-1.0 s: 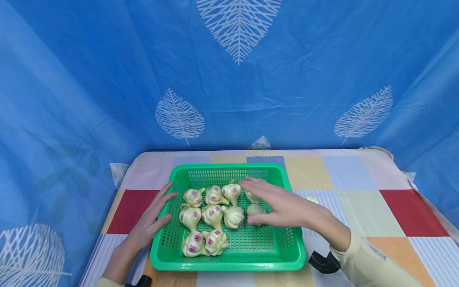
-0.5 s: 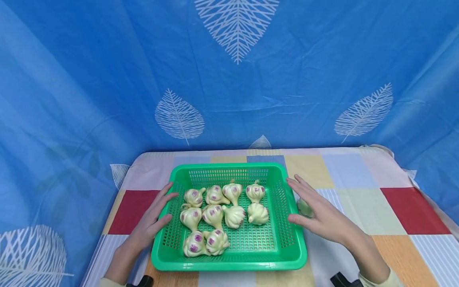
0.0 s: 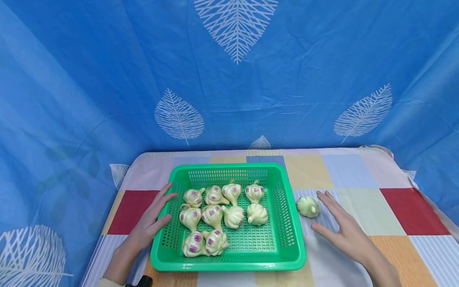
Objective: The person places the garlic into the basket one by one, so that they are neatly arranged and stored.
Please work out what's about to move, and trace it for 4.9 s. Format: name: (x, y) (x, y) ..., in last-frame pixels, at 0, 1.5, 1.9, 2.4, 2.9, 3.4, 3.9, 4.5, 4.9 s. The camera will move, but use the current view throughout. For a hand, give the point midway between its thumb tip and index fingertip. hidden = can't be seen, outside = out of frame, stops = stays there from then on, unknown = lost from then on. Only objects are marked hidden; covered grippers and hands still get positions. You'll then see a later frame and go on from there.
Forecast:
pale garlic bulb: (308, 206) (308, 204) (308, 205) (310, 202) (314, 196) (305, 194) (284, 201) (258, 223) (248, 239)
right hand: (316, 208) (308, 204) (309, 204) (312, 201) (316, 194) (306, 192) (282, 202) (254, 226) (243, 244)

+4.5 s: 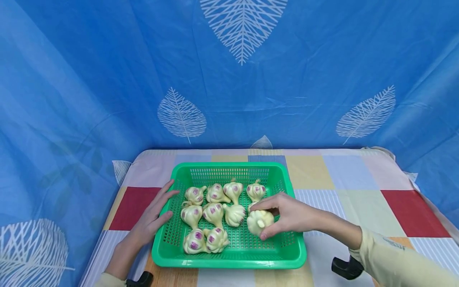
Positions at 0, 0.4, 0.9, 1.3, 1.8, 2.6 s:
pale garlic bulb: (260, 222) (249, 237) (241, 239) (244, 240) (237, 239) (237, 241)
right hand: (255, 225) (243, 242) (237, 243) (240, 241) (237, 241) (240, 230)

